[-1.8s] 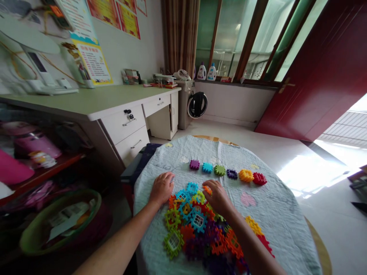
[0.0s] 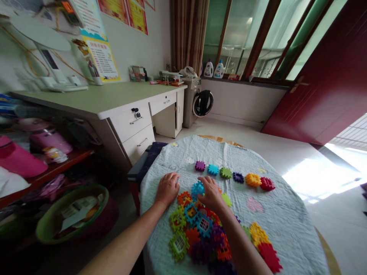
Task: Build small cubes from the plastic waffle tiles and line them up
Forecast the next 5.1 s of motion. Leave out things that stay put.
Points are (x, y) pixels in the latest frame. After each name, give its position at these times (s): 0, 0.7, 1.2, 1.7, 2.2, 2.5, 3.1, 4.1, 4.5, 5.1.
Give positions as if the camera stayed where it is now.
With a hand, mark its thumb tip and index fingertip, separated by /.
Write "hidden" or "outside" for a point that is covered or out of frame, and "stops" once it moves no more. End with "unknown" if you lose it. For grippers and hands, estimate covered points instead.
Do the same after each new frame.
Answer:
light blue waffle tile: (198, 189) (197, 188) (213, 167) stops
lime green window tile: (178, 220) (178, 220) (178, 220) (178, 220) (178, 220) (178, 220) (178, 220) (185, 206) (185, 204) (189, 204)
lime green window tile: (179, 245) (179, 245) (179, 245) (179, 245) (179, 245) (179, 245) (179, 245) (184, 226) (182, 230) (192, 218)
blue tile with white window: (204, 225) (204, 225) (204, 225) (204, 225) (204, 225) hidden hidden (217, 211) stops
light blue frame tile: (191, 213) (191, 213) (191, 213) (191, 213) (191, 213) (192, 212) (190, 204) (204, 191) stops
right hand: (202, 195)/(198, 180) (199, 193)/(197, 181) (214, 170)/(214, 159) (213, 171)/(214, 159) (210, 198)/(208, 190) (191, 219)/(189, 202) (194, 213)/(195, 193) (186, 220)/(185, 208) (184, 223)/(182, 211) (207, 204)/(202, 202)

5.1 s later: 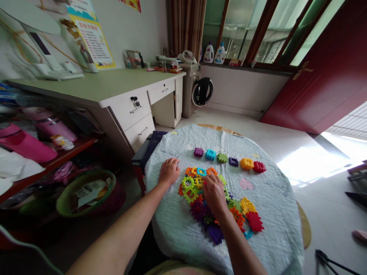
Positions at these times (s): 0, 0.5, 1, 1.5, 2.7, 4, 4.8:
left hand: (178, 167)/(180, 162) (178, 167)/(180, 162) (178, 167)/(180, 162) (178, 167)/(180, 162) (178, 167)/(180, 162) (186, 185)/(187, 174) (187, 187)/(186, 178)
right hand: (204, 183)/(199, 181) (198, 186)/(194, 185) (203, 183)/(202, 176) (195, 188)/(187, 175) (185, 190)/(185, 178) (242, 182)/(244, 175) (242, 181)/(245, 175)

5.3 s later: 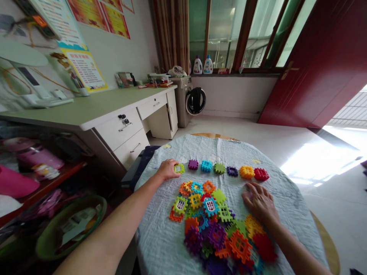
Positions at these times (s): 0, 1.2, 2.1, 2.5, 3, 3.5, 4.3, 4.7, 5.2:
orange window tile: (209, 187) (209, 187) (209, 187) (209, 187) (209, 187) (209, 187) (209, 187) (211, 189) (180, 175)
orange waffle tile: (185, 189) (185, 189) hidden hidden (185, 191) (182, 182) (179, 189) stops
light blue frame tile: (197, 188) (197, 188) (197, 188) (196, 189) (194, 201) stops
left hand: (179, 174)/(178, 166) (179, 168)/(183, 162) (191, 193)/(195, 187) (188, 193)/(193, 193) (181, 191)/(186, 189) (182, 188)/(185, 180) (202, 187)/(207, 185) (207, 192)/(211, 189) (181, 183)/(184, 173)

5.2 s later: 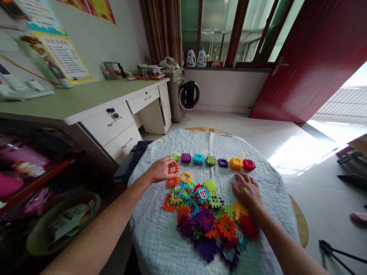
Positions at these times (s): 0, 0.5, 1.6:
orange window tile: (173, 168) (174, 179) (162, 157)
orange waffle tile: (173, 182) (174, 182) (162, 159)
left hand: (174, 175)/(176, 166) (173, 187)/(174, 179) (161, 163)/(163, 156)

